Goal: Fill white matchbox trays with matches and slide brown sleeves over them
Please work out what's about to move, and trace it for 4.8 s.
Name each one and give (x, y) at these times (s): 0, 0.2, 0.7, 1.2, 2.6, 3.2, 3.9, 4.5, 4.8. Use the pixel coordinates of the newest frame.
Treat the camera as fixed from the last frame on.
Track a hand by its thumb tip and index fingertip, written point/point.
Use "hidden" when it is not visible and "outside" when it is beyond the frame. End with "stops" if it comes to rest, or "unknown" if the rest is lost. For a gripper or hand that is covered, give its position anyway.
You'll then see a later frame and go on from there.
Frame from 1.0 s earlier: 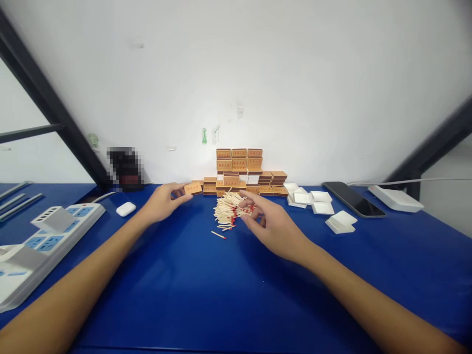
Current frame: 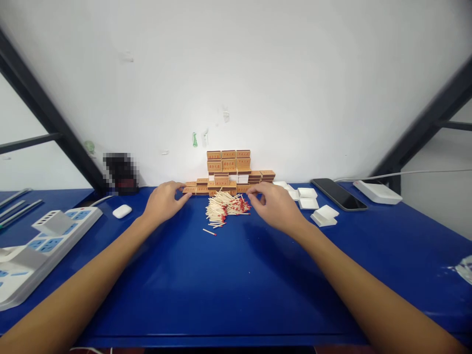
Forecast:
white matchbox tray: hidden hidden (293, 192) (284, 189) (229, 244) stops
left hand: (192, 194)/(187, 190) (196, 199)/(199, 201) (204, 209)/(204, 212) (202, 208)/(203, 209) (224, 260)/(220, 234) (223, 250)/(217, 240) stops
right hand: (252, 195)/(248, 199) (271, 187)/(267, 189) (287, 191)/(289, 188) (286, 185)/(286, 188) (244, 209)/(245, 211) (228, 207)/(225, 205) (218, 215)/(218, 209) (216, 212)/(223, 215) (218, 212)/(222, 215)

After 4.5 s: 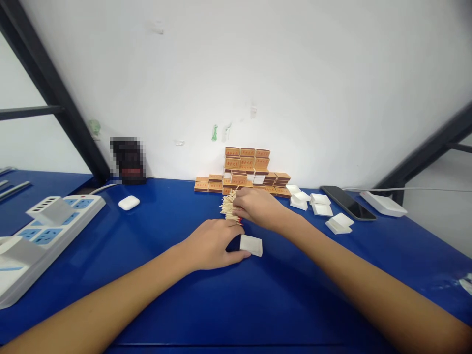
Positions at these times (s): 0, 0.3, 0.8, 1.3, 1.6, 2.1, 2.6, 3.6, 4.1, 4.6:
bunch of red-tipped matches: (233, 210) (233, 210) (251, 209) (249, 229) (247, 237) stops
right hand: (235, 211)/(242, 214) (237, 211)/(242, 214) (255, 212)/(266, 217) (247, 231)/(255, 234) (251, 239)/(252, 238) (255, 236)/(253, 239) (256, 238)/(255, 242) (250, 238)/(257, 241) (248, 238)/(256, 244) (252, 237)/(253, 243)

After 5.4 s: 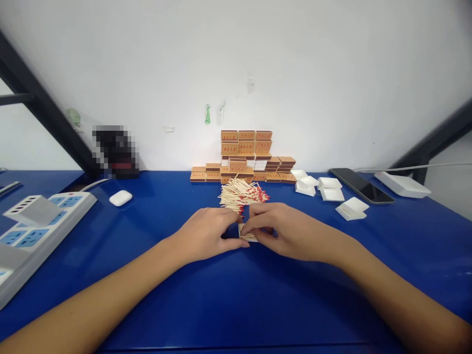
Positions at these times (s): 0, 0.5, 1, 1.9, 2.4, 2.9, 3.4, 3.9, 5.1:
white matchbox tray: (250, 234) (250, 233) (250, 234) (250, 234) (250, 233) (250, 233) (249, 236) (263, 262) (251, 238)
bunch of red-tipped matches: (248, 234) (250, 234) (250, 234) (250, 234) (250, 234) (250, 234) (250, 234) (263, 262) (251, 235)
few red-tipped matches: hidden hidden hidden hidden hidden hidden hidden (232, 211) (254, 216)
left hand: (249, 245)/(238, 232) (245, 243)/(240, 230) (243, 242)/(242, 229) (244, 243)/(235, 234) (244, 242)/(241, 230) (244, 242)/(242, 228) (242, 243)/(235, 234) (254, 276)/(244, 260) (245, 248)/(240, 236)
right hand: (255, 232)/(245, 244) (264, 220)/(253, 226) (266, 217)/(273, 216) (250, 230)/(257, 234) (274, 211)/(266, 217) (265, 215)/(266, 220) (249, 229)/(255, 235) (228, 217)/(230, 213) (257, 217)/(262, 219)

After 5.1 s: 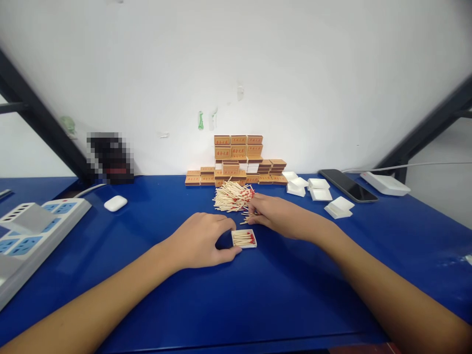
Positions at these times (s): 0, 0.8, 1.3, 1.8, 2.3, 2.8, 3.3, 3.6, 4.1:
few red-tipped matches: (247, 217) (249, 218) (239, 233) (242, 234) (242, 233) (241, 233) (242, 233) (241, 233) (237, 233)
right hand: (250, 219)/(255, 220) (247, 216)/(256, 219) (244, 232)/(248, 233) (247, 226)/(247, 233) (250, 230)/(252, 234) (254, 232)/(253, 235) (250, 229)/(251, 233) (250, 229)/(251, 233) (243, 233)/(245, 237)

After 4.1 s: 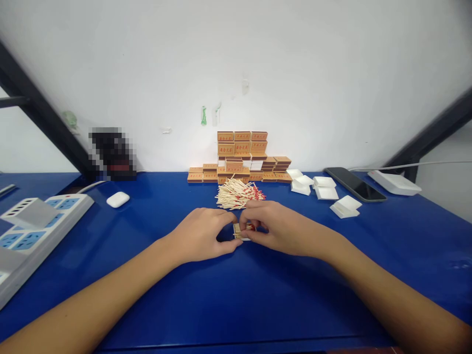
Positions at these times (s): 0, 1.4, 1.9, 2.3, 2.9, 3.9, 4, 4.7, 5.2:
right hand: (246, 231)/(248, 235) (261, 215)/(267, 219) (258, 213)/(262, 216) (265, 212)/(270, 216) (263, 215)/(270, 219) (266, 218)/(268, 220) (266, 219)/(268, 221) (255, 219)/(260, 221) (255, 219)/(263, 224)

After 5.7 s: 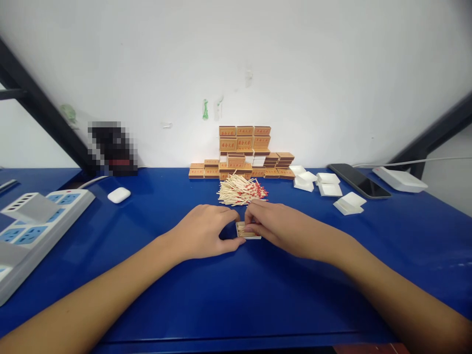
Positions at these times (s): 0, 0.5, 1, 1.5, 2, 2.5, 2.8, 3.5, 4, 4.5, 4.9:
right hand: (247, 226)/(254, 232) (253, 227)/(257, 232) (257, 225)/(259, 230) (252, 222)/(256, 227) (247, 224)/(255, 226) (247, 222)/(251, 224) (247, 222)/(252, 223) (250, 224)/(256, 226) (264, 197)/(270, 203) (288, 180)/(288, 181) (255, 207)/(260, 207)

